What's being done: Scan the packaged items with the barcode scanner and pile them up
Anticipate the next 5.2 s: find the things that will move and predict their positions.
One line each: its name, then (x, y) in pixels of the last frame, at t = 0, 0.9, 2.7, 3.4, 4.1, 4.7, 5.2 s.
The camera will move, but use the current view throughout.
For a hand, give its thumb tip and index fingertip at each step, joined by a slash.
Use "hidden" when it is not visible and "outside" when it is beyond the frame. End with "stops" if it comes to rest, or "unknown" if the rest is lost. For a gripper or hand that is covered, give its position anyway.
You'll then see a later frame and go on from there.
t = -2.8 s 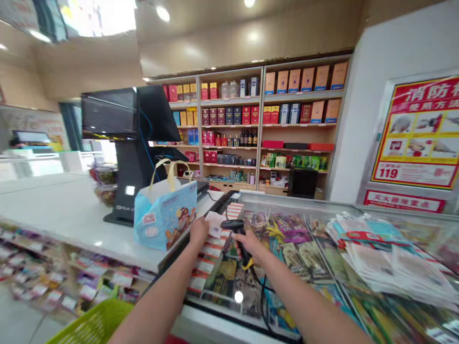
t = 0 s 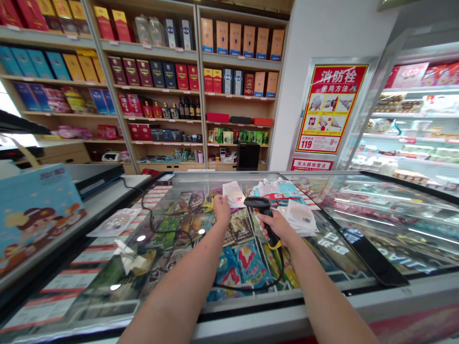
black and yellow barcode scanner: (264, 212) (198, 220) (281, 198) (269, 212) (268, 212) (239, 208) (158, 220)
flat white packet: hidden (167, 205) (114, 221) (114, 221) (114, 221) (114, 221) hidden
flat white packet: hidden (268, 227) (268, 214) (240, 195) (240, 196) (181, 203) (123, 211)
right hand: (255, 217)/(261, 218) (187, 227)/(197, 228) (273, 199)/(276, 202) (260, 212)/(266, 219) (260, 214)/(266, 219) (229, 211)/(236, 214) (144, 227)/(156, 226)

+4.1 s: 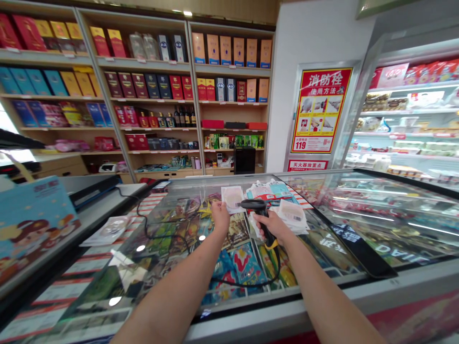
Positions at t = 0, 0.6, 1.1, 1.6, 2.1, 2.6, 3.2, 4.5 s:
black and yellow barcode scanner: (260, 213) (230, 210) (150, 226) (141, 229) (220, 210) (262, 203) (257, 212) (221, 212)
flat white packet: (232, 199) (174, 209) (117, 219) (111, 232) (105, 230) stops
flat white packet: hidden hidden (264, 227) (264, 227) (264, 227) (246, 214) (227, 199) (194, 203)
right hand: (251, 215)/(258, 220) (221, 214)/(227, 216) (137, 233)/(149, 232) (124, 235)/(138, 234) (210, 213)/(217, 217) (253, 203)/(258, 210) (249, 213)/(254, 217) (213, 216)/(220, 220)

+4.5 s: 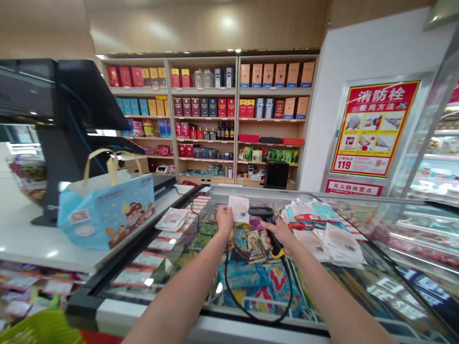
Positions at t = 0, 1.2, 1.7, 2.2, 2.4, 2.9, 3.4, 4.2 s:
black and yellow barcode scanner: (267, 221) (216, 217) (285, 218) (303, 218) (302, 220) (296, 227) (295, 227) (210, 219)
flat white packet: (239, 208) (182, 222) (173, 216) (173, 216) (173, 216) (173, 216) (173, 216) hidden
flat white packet: (311, 244) (311, 244) (311, 244) (291, 227) (272, 212) (268, 211) (268, 211) (182, 209)
left hand: (229, 209)/(230, 209) (186, 209)/(186, 208) (276, 230)/(275, 233) (278, 221)/(279, 223) (261, 212)/(262, 214) (256, 211)/(257, 214) (256, 212)/(258, 215) (177, 207)/(178, 209)
right hand: (259, 223)/(265, 228) (207, 220)/(213, 222) (276, 217)/(281, 226) (294, 218)/(299, 225) (293, 220)/(297, 225) (288, 230)/(293, 233) (286, 230)/(293, 234) (202, 222)/(209, 224)

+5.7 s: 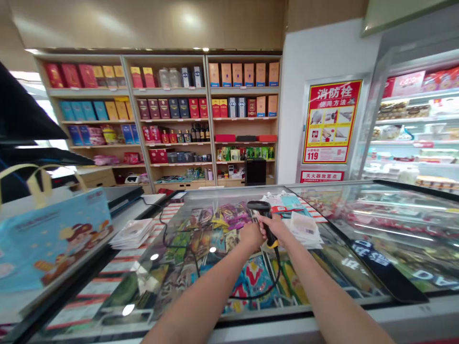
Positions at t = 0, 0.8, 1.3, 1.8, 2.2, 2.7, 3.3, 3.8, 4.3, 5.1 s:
black and yellow barcode scanner: (264, 215) (273, 216) (271, 219) (272, 218) (273, 219) (271, 222) (262, 224) (200, 227) (161, 234) (224, 220)
flat white packet: hidden (269, 232) (266, 237) (263, 230) (241, 208) (241, 210) (236, 209) (172, 213) (133, 233) (126, 231)
left hand: (263, 236)/(261, 234) (272, 243)/(260, 233) (256, 240)/(255, 238) (264, 232)/(255, 230) (237, 215)/(236, 218) (236, 216)/(236, 218) (233, 215)/(232, 217) (169, 219)/(170, 221) (123, 234)/(125, 235) (147, 223)/(143, 221)
right hand: (255, 217)/(261, 224) (264, 217)/(269, 223) (263, 220)/(269, 225) (264, 220)/(270, 225) (265, 221)/(272, 227) (264, 226)/(272, 232) (255, 227)/(261, 230) (191, 232)/(200, 234) (150, 241)/(159, 243) (216, 223)/(224, 226)

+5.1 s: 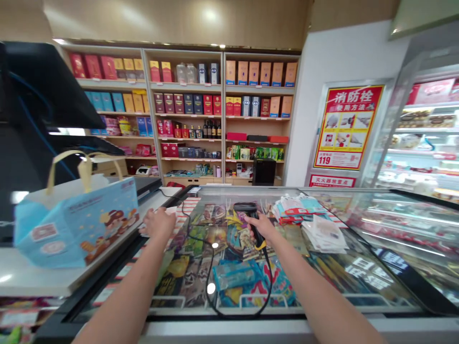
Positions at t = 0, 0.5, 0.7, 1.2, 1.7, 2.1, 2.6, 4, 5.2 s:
black and yellow barcode scanner: (250, 216) (313, 217) (334, 220) (325, 217) (290, 222) (291, 224) (289, 224) (211, 220) (328, 222)
flat white packet: (328, 232) (328, 232) (314, 224) (296, 210) (259, 204) (260, 206) hidden (163, 221) (161, 218)
flat white packet: hidden hidden hidden hidden (328, 235) (328, 235) (328, 235) (328, 235) (311, 226)
left hand: (174, 213)/(168, 210) (292, 219)/(290, 221) (315, 225)/(309, 225) (292, 215)/(291, 214) (252, 211)/(253, 211) (254, 212)/(254, 212) unknown
right hand: (242, 218)/(249, 222) (304, 217)/(307, 222) (323, 218)/(327, 227) (316, 217)/(319, 224) (282, 225)/(288, 230) (284, 228)/(290, 232) (283, 227)/(287, 231) (202, 225)/(211, 229) (319, 222)/(320, 225)

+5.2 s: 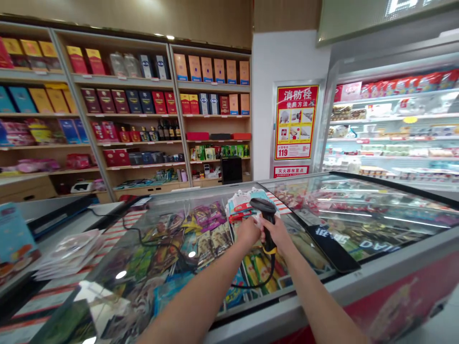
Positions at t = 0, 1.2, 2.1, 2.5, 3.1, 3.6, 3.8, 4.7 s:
black and yellow barcode scanner: (266, 216) (242, 225) (239, 226) (205, 227) (110, 251) (99, 255) (131, 242) (272, 220)
flat white packet: (257, 222) (213, 210) (212, 211) (177, 215) (42, 247) (42, 264) (36, 263) (67, 254)
flat white packet: hidden (272, 227) (272, 227) (272, 227) (272, 227) (272, 227) (272, 227) (261, 220)
left hand: (259, 227)/(257, 226) (208, 217)/(208, 218) (209, 218)/(209, 218) (177, 220)/(179, 221) (59, 249)/(63, 248) (54, 258)/(54, 256) (63, 251)/(64, 245) (263, 224)/(256, 228)
right hand: (257, 217)/(261, 220) (233, 229)/(240, 231) (232, 231)/(238, 235) (195, 232)/(204, 235) (88, 262)/(108, 260) (76, 267)/(98, 263) (114, 253)/(130, 251) (262, 220)/(268, 226)

